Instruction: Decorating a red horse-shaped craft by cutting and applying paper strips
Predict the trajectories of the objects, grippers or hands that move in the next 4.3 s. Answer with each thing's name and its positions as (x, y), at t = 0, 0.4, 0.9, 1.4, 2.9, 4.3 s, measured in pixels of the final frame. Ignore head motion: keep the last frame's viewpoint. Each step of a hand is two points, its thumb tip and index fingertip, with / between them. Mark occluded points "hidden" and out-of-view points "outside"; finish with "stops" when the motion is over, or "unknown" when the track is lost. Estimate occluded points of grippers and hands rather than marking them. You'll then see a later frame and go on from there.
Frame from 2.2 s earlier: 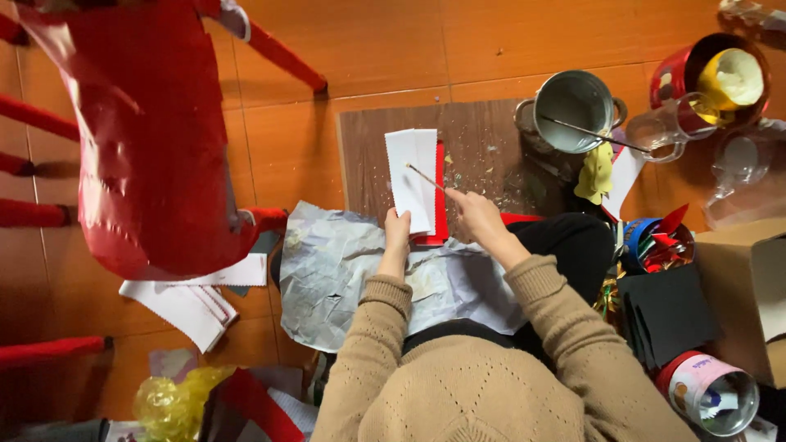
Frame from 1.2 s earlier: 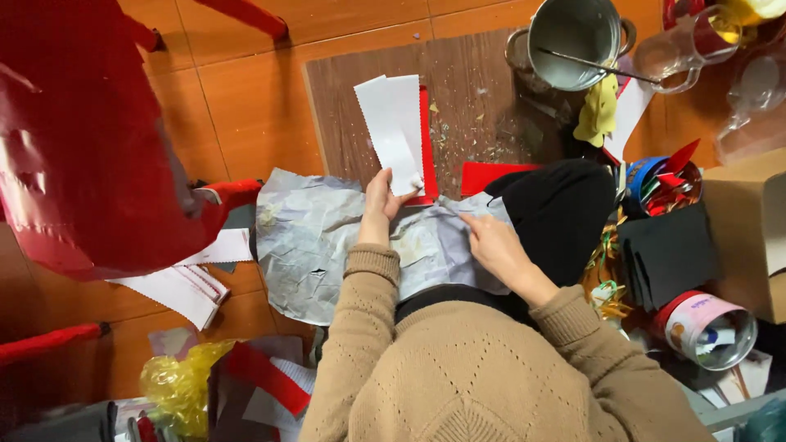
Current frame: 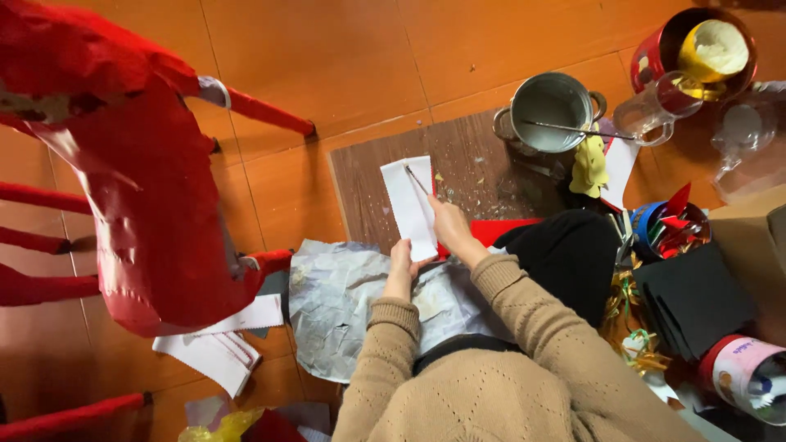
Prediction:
thin wooden glue stick: (420, 184) (426, 172) (563, 135) (542, 131) stops
red and white paper strip: (409, 211) (410, 211) (408, 210) (411, 200) (428, 205) (430, 241)
left hand: (413, 237)/(411, 236) (414, 238)/(408, 236) (411, 237)/(410, 231) (413, 227)/(414, 225) (407, 210)/(412, 201) (435, 267)/(440, 263)
right hand: (436, 212)/(428, 200) (451, 204)/(436, 188) (572, 164)/(563, 152) (426, 258)/(427, 257) (444, 189)/(450, 174) (422, 191)/(420, 181)

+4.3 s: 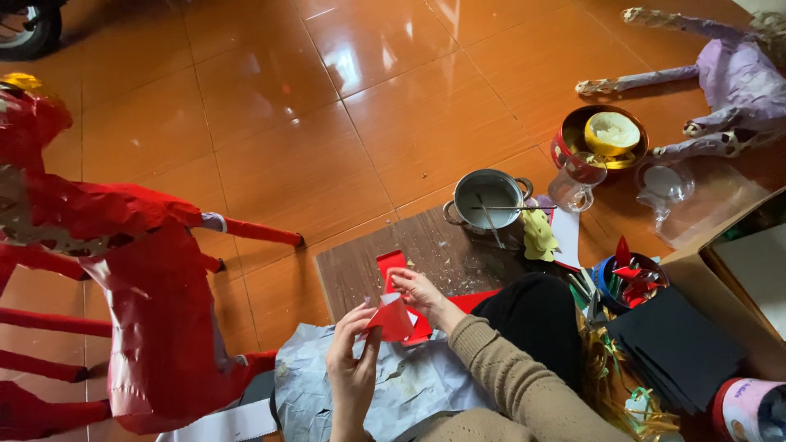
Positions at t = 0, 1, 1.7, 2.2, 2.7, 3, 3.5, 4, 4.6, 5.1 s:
red and white paper strip: (392, 317) (397, 316) (268, 348) (150, 294) (120, 240) (132, 242) (136, 244) (137, 245) (135, 250) (136, 243)
red paper horse with woven head: (160, 307) (160, 307) (160, 307) (160, 307) (160, 307) (160, 307) (160, 307) (156, 281) (156, 277) (161, 272)
left hand: (376, 328)/(379, 324) (365, 332)/(366, 326) (174, 390)/(190, 377) (49, 294)/(72, 290) (57, 209)/(80, 212) (67, 212)/(89, 216) (79, 211)/(98, 211) (85, 209)/(103, 208) (90, 208)/(107, 204) (72, 231)/(96, 227)
right hand: (392, 277)/(389, 269) (427, 295)/(406, 275) (294, 267)/(288, 270) (172, 219)/(176, 221) (148, 197)/(161, 204) (160, 205)/(172, 211) (171, 206)/(185, 212) (171, 202)/(172, 189) (170, 221)/(164, 190) (204, 215)/(201, 192)

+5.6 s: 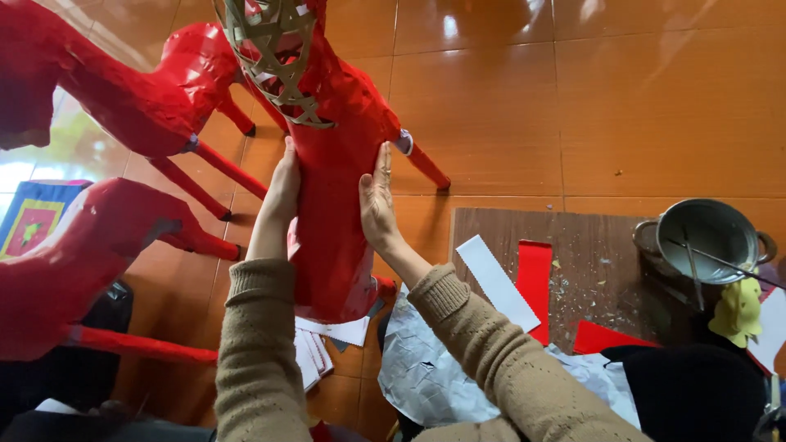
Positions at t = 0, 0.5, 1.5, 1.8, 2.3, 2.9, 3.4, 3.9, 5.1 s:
red and white paper strip: (610, 339) (610, 339) (610, 339) (610, 339) (625, 346) (625, 346) (655, 316) (607, 333) (496, 280)
red paper horse with woven head: (334, 184) (338, 202) stops
left hand: (295, 129)/(317, 156) (235, 161)/(251, 165) (567, 358)/(566, 350) (574, 361)/(573, 352) (593, 333)/(595, 321) (589, 337)/(594, 327) (601, 314)/(605, 309) (606, 340)/(599, 301) (509, 330)/(482, 304)
right hand: (366, 172)/(384, 141) (504, 207)/(492, 192) (760, 375)/(766, 369) (769, 372)/(778, 365) (763, 363)/(756, 363) (775, 365)/(763, 365) (734, 359)/(736, 339) (617, 307)/(607, 288) outside

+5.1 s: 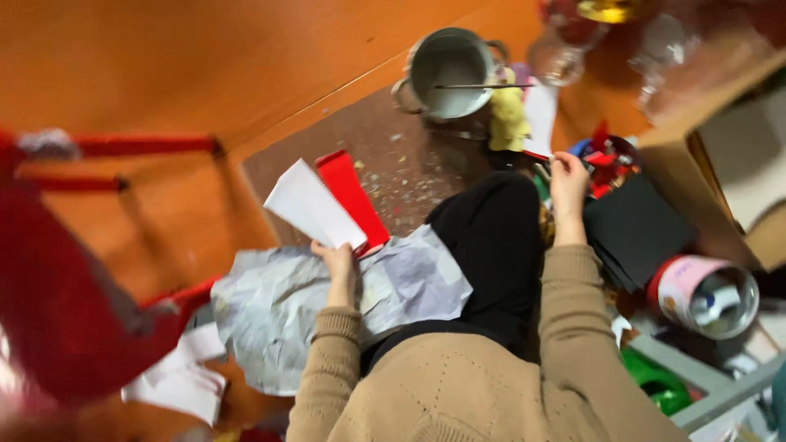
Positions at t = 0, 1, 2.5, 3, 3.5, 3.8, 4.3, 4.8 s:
thin wooden glue stick: (452, 104) (452, 104) (427, 86) (409, 121) (412, 113) (354, 141) (286, 209) (276, 213)
red and white paper strip: (319, 206) (331, 210) (350, 205) stops
red and white paper strip: (539, 119) (536, 112) (299, 177) (315, 201) (319, 208) (302, 204) (302, 218) (305, 215)
left hand: (353, 244)/(318, 236) (348, 243)/(338, 240) (305, 190)/(293, 171) (312, 211)/(308, 209) (303, 222)/(303, 219) (312, 219)/(309, 212) (320, 217)/(318, 217) (320, 224)/(324, 221)
right hand: (554, 160)/(555, 151) (525, 154)/(522, 146) (414, 119)/(435, 92) (423, 157)/(428, 137) (425, 147)/(417, 149) (390, 171)/(386, 166) (335, 211)/(326, 203) (331, 220)/(318, 212)

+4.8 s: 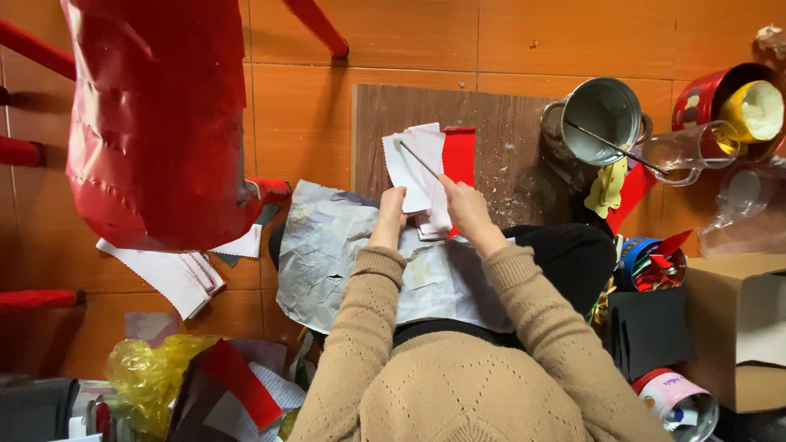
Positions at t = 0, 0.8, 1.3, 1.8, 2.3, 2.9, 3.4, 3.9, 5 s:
thin wooden glue stick: (420, 161) (436, 193) (432, 170) (427, 178) (444, 150) (535, 147) (621, 144) (604, 152) (604, 152)
red and white paper strip: (407, 172) (408, 178) (412, 182) (409, 182) (412, 181) (420, 158) (460, 171) (468, 192) (192, 56)
left hand: (409, 187)/(407, 185) (411, 191)/(404, 192) (413, 196)/(406, 196) (411, 196)/(405, 196) (417, 194)/(409, 190) (415, 162)/(418, 151) (451, 172)/(460, 164) (449, 185)/(459, 184) (76, 61)/(77, 47)
right hand: (450, 194)/(439, 179) (468, 227)/(460, 211) (456, 209)/(450, 189) (460, 215)/(452, 194) (476, 199)/(466, 177) (506, 252)/(494, 226) (613, 177)/(612, 152) (501, 214)/(501, 215) outside

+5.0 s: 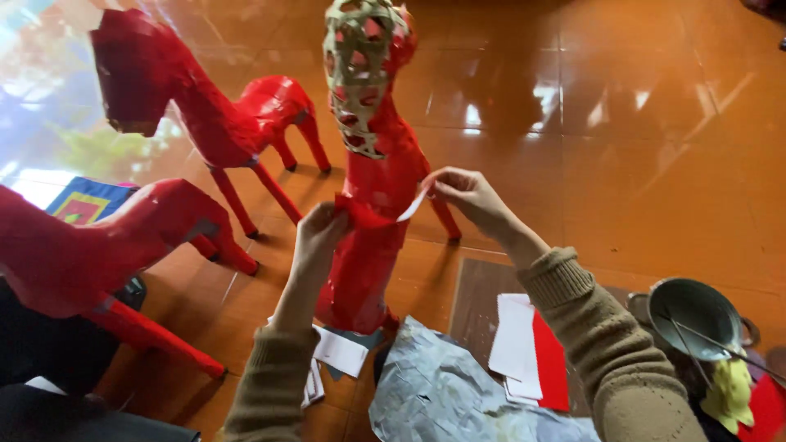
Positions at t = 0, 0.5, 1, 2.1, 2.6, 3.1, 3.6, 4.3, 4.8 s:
red and white paper strip: (387, 219) (373, 147) (355, 197) (335, 231) (338, 233) (350, 220) (353, 220) (339, 231) hidden
red paper horse with woven head: (375, 227) (375, 227) (353, 239) (347, 271) (348, 270) (371, 277) (369, 274) (358, 270) (377, 260)
left hand: (345, 215)/(347, 211) (333, 112)/(343, 124) (323, 142)/(333, 147) (274, 186)/(311, 198) (271, 180)/(316, 193) (416, 152)/(445, 174) (387, 178)/(408, 192) (268, 169)/(291, 175) (228, 233)/(240, 203)
right hand: (437, 194)/(427, 189) (398, 135)/(401, 137) (387, 179)/(387, 182) (360, 191)/(358, 154) (380, 221)/(369, 194) (375, 216)/(367, 190) (364, 213)/(363, 165) (359, 193)/(356, 156) (487, 305)/(477, 297)

